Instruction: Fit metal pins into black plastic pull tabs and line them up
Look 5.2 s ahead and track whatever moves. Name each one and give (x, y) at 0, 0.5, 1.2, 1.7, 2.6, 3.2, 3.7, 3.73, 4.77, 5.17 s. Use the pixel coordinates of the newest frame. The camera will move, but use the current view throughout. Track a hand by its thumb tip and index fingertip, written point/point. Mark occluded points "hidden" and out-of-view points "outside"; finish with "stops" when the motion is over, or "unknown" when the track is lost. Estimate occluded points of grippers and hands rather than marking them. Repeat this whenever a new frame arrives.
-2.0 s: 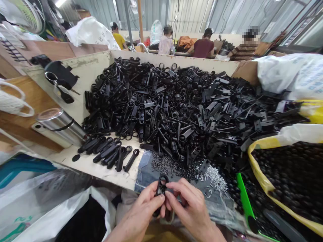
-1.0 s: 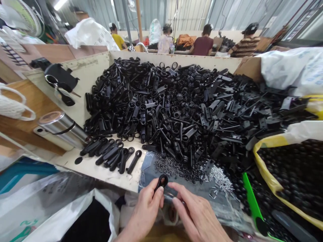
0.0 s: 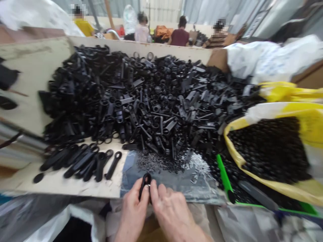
black plastic ring-ended pull tab: (145, 186) (145, 183) (144, 183) (147, 185) (147, 187) (146, 186) (147, 187) (147, 187) (153, 181) (150, 182)
thin metal-tipped pin tool: (151, 184) (151, 183) (150, 183) (152, 184) (154, 188) (152, 186) hidden hidden (192, 144) (202, 140)
left hand: (150, 184)/(150, 181) (152, 181)/(150, 178) (151, 180)/(150, 180) (150, 185)/(151, 180) (151, 185)/(153, 181) (157, 183)/(154, 180) (155, 191)/(154, 178) (155, 192)/(154, 178) (156, 170)/(158, 175) (147, 166)/(157, 168)
right hand: (157, 193)/(151, 181) (159, 192)/(152, 185) (162, 187)/(153, 179) (158, 195)/(152, 184) (161, 190)/(156, 195) (162, 193)/(154, 195) (170, 180)/(161, 178) (170, 180)/(161, 177) (195, 147)/(193, 147) (197, 147)/(195, 150)

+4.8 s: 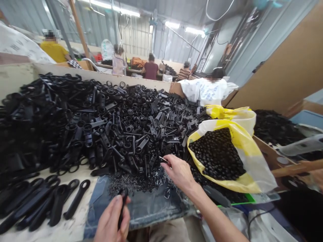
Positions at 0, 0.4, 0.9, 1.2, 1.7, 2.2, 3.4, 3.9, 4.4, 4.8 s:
black plastic ring-ended pull tab: (122, 208) (120, 210) (95, 209) (98, 208) (108, 202) (113, 200) (78, 195) (75, 194) (73, 200) (73, 200)
flat black plastic cover plate: hidden (163, 170) (119, 207) (116, 204) (115, 207) (113, 209) hidden hidden hidden hidden
black plastic ring-ended pull tab: (100, 172) (100, 172) (100, 172) (100, 172) (100, 172) (100, 172) (100, 172) (93, 168) (112, 206) (117, 205)
black plastic ring-ended pull tab: (77, 199) (77, 199) (77, 199) (77, 199) (77, 199) (77, 199) (69, 195) (65, 199) stops
thin metal-tipped pin tool: (164, 160) (169, 155) hidden hidden hidden hidden (128, 171) (92, 165) (128, 152) (147, 145)
left hand: (125, 193)/(129, 200) (115, 192)/(128, 192) (109, 199)/(100, 192) (101, 201)/(102, 191) (107, 200)/(111, 191) (115, 200)/(117, 192) (68, 194)/(62, 182) (71, 201)/(67, 196) (120, 188)/(126, 186) (122, 186)/(130, 183)
right hand: (166, 163)/(164, 163) (164, 163)/(164, 165) (126, 208)/(123, 199) (125, 210)/(119, 204) (122, 215)/(117, 207) (122, 212)/(120, 203) (128, 177)/(125, 178) (93, 173)/(98, 167) (146, 158)/(143, 159) (148, 149)/(148, 150)

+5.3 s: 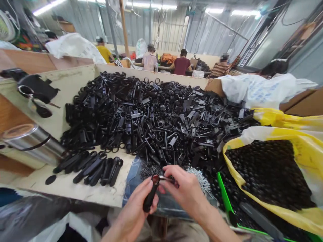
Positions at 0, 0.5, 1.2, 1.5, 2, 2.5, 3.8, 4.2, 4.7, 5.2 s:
black plastic ring-ended pull tab: (151, 194) (155, 200) (159, 205) (161, 211) (150, 212) (150, 214) (148, 195) (142, 193) (141, 193) (145, 193)
thin metal-tipped pin tool: (168, 179) hidden hidden hidden hidden hidden (171, 184) (161, 182) (167, 185) (167, 189)
left hand: (156, 180)/(158, 178) (161, 197)/(165, 197) (162, 207)/(165, 200) (160, 215)/(166, 206) (159, 214)/(157, 206) (159, 217)/(156, 211) (146, 196)/(149, 198) (147, 190)/(145, 198) (156, 188)/(151, 197) (158, 188)/(153, 197)
right hand: (166, 174)/(167, 177) (167, 195)/(162, 192) (169, 202)/(163, 196) (165, 207)/(161, 198) (156, 198)/(150, 198) (155, 212)/(149, 201) (170, 184)/(166, 188) (163, 183)/(160, 188) (157, 188)/(154, 194) (159, 193)/(158, 193)

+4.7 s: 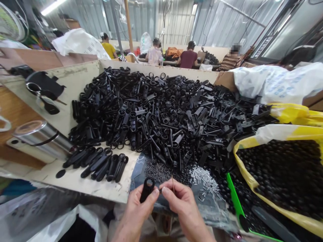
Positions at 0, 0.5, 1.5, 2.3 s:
black plastic ring-ended pull tab: (146, 191) (150, 192) (158, 204) (151, 195)
thin metal-tipped pin tool: (173, 184) (173, 189) (172, 198) hidden
left hand: (161, 187)/(156, 195) (163, 187)/(159, 195) (166, 209)/(166, 193) (156, 194)/(157, 190)
right hand: (162, 187)/(159, 192) (165, 192)/(163, 192) (167, 195)/(162, 193) (164, 208)/(156, 192)

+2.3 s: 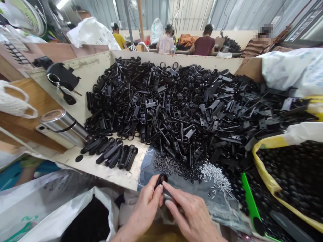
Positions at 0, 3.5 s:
black plastic ring-ended pull tab: (160, 185) (153, 178)
left hand: (164, 184)/(166, 181) (152, 166)/(158, 166)

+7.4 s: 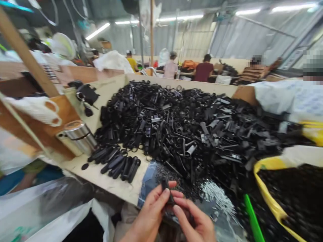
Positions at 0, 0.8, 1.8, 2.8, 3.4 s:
black plastic ring-ended pull tab: (167, 192) (174, 228) (157, 203) (167, 211) (168, 214)
thin metal-tipped pin tool: hidden hidden (210, 154) (185, 203) hidden
left hand: (169, 187)/(174, 184) (183, 237)/(184, 238) (164, 188)/(169, 189) (177, 209)/(179, 201) (173, 225)/(181, 208)

